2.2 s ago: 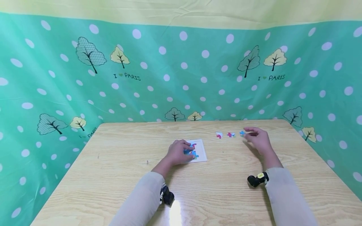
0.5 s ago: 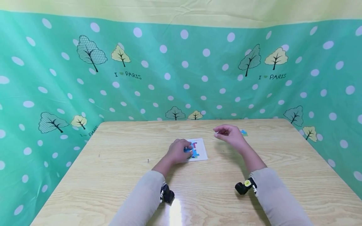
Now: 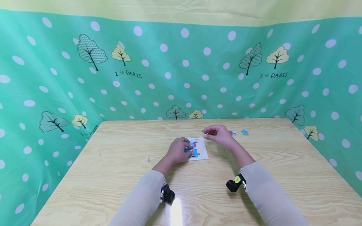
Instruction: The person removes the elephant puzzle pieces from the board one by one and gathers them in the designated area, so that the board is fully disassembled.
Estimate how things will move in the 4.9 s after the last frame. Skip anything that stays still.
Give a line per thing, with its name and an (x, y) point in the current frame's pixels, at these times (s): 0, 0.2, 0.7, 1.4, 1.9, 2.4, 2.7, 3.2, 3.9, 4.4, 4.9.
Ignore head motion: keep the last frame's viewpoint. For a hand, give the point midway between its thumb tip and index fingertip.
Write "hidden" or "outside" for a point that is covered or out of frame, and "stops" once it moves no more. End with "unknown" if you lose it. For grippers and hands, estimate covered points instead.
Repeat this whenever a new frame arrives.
pale blue and pink puzzle piece: (193, 143) (193, 143) (193, 143) (193, 142) (193, 141) (193, 142) (193, 142) (193, 142) (194, 139) (197, 136) (201, 137)
right hand: (202, 134) (198, 136) (195, 143) (195, 144) (195, 144) (194, 144) (195, 144) (195, 142) (195, 137) (199, 136) (203, 138)

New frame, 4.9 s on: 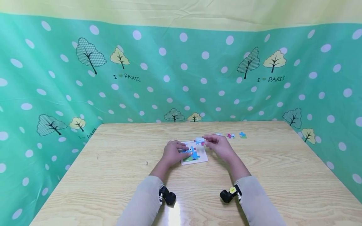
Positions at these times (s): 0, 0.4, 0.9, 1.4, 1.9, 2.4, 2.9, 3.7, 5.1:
pale blue and pink puzzle piece: (200, 141) (206, 140) (214, 139) (219, 140) (222, 144) stops
right hand: (202, 141) (210, 140) (217, 139) (222, 141) (224, 144) (225, 145) (226, 144) (224, 142) (198, 144)

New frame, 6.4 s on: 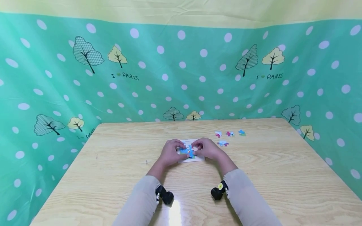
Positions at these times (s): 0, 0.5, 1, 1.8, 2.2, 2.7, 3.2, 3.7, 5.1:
blue elephant-eye puzzle piece: (189, 149) (189, 149) (190, 148) (191, 148) (192, 146) (195, 145) (204, 144) (213, 143) (236, 139)
right hand: (190, 150) (190, 151) (190, 151) (192, 148) (193, 146) (197, 145) (206, 144) (216, 143) (239, 139)

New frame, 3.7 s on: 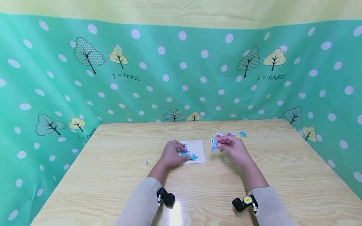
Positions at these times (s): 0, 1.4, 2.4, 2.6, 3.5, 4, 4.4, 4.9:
blue elephant-eye puzzle piece: (214, 144) (237, 141) (237, 144) stops
right hand: (217, 144) (240, 141) (239, 142) (238, 141) (237, 138) (233, 138) (225, 141) (213, 145)

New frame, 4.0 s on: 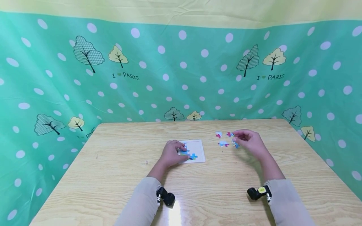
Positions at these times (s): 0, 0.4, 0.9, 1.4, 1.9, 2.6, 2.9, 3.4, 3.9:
right hand: (233, 137) (225, 140) (213, 144) (201, 151) (193, 157) stops

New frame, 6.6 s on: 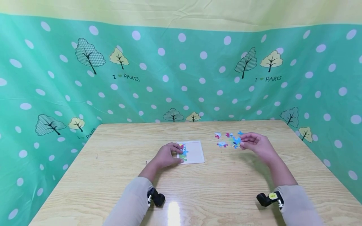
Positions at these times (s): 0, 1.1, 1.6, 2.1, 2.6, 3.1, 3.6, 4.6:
blue and green puzzle piece: (236, 143) (246, 144) stops
right hand: (240, 142) (250, 143) (251, 144) (250, 140) (245, 137) (234, 137) (219, 138) (193, 139)

